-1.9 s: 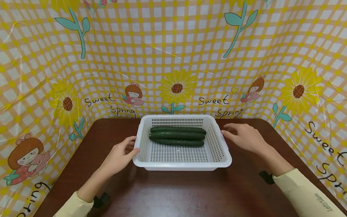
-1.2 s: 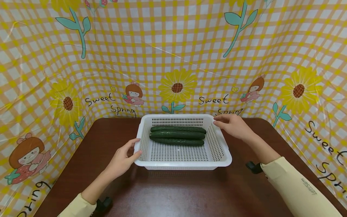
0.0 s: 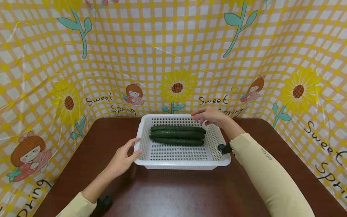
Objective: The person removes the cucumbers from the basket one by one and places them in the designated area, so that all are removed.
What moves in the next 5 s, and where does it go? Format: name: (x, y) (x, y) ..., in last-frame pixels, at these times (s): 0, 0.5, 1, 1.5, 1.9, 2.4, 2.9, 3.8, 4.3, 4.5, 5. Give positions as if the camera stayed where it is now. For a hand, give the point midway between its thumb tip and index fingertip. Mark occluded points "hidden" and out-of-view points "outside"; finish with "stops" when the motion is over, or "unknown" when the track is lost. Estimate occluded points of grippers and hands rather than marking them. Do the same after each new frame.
right hand: (201, 116) (194, 123) (195, 129) (197, 133) (197, 135) (197, 136) (197, 136) (197, 137) (198, 136) (198, 135) (200, 130)

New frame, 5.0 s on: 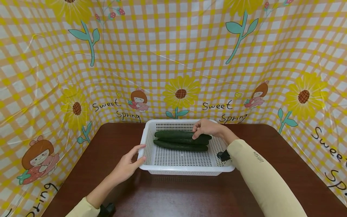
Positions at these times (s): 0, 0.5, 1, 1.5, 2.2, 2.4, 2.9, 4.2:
dark green cucumber: (183, 135) (183, 128) (188, 122) (200, 116) (222, 116) (226, 117) (240, 121) hidden
right hand: (203, 135) (203, 130) (206, 125) (215, 121) (233, 122) (239, 123) (250, 127) unknown

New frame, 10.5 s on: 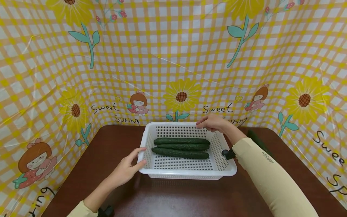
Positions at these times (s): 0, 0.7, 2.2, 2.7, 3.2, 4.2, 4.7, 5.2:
right hand: (205, 125) (197, 134) (197, 144) (197, 145) (197, 147) (198, 149) (198, 147) (198, 142)

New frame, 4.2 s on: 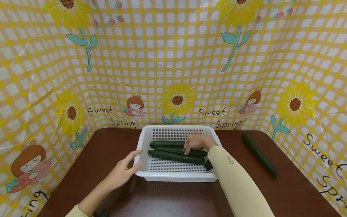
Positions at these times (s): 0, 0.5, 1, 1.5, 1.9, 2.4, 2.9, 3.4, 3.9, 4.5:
dark green cucumber: (180, 151) (180, 150) (181, 144) (184, 138) (189, 132) (196, 124) (205, 121) (217, 121) (228, 124) (239, 131)
right hand: (194, 151) (194, 149) (194, 144) (198, 138) (201, 134) (206, 126) (214, 123) (225, 123) (235, 127) (246, 134)

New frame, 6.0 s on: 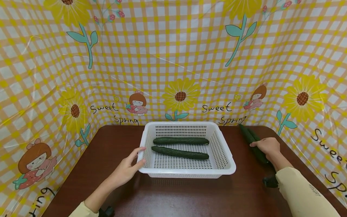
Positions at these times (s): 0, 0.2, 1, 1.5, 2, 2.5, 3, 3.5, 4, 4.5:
right hand: (261, 147) (261, 147) (261, 144) (260, 140) (252, 134) (241, 129) (228, 126) (216, 126) (204, 128) (196, 132)

